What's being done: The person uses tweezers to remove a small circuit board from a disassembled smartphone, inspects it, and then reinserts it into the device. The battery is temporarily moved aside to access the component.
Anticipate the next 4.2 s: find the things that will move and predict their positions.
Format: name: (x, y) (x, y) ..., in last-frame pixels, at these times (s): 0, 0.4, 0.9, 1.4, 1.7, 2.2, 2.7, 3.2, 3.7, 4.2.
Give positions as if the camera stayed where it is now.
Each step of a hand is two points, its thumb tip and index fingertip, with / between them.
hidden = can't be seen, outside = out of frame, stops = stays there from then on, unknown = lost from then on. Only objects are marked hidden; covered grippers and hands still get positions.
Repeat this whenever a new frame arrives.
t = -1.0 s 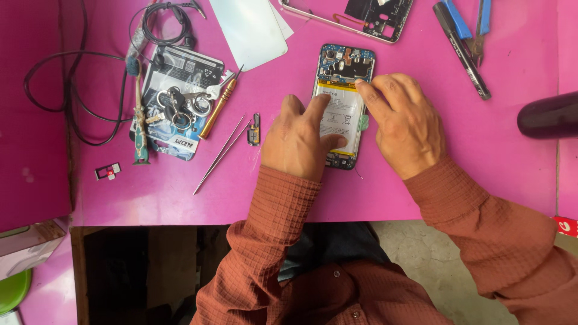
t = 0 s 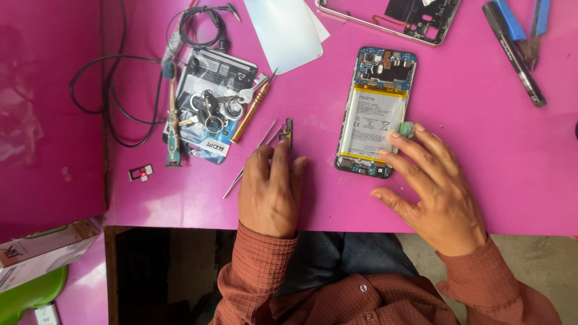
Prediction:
small black circuit board module: (286, 133) (282, 138) (350, 217) (368, 219) (351, 220) (351, 192) (350, 165) stops
left hand: (298, 159)/(281, 143) (280, 154)/(275, 153) (341, 231)/(345, 224) (354, 237)/(332, 198) (365, 230)/(349, 203) (337, 178)/(349, 150) (345, 177)/(349, 148) (348, 193)/(340, 157) (350, 194)/(336, 153) (346, 188)/(338, 153)
right hand: (376, 193)/(384, 157) (382, 182)/(384, 155) (375, 236)/(370, 208) (382, 234)/(377, 223) (358, 235)/(363, 222) (382, 185)/(388, 162) (374, 182)/(376, 157) (374, 184)/(367, 162) stops

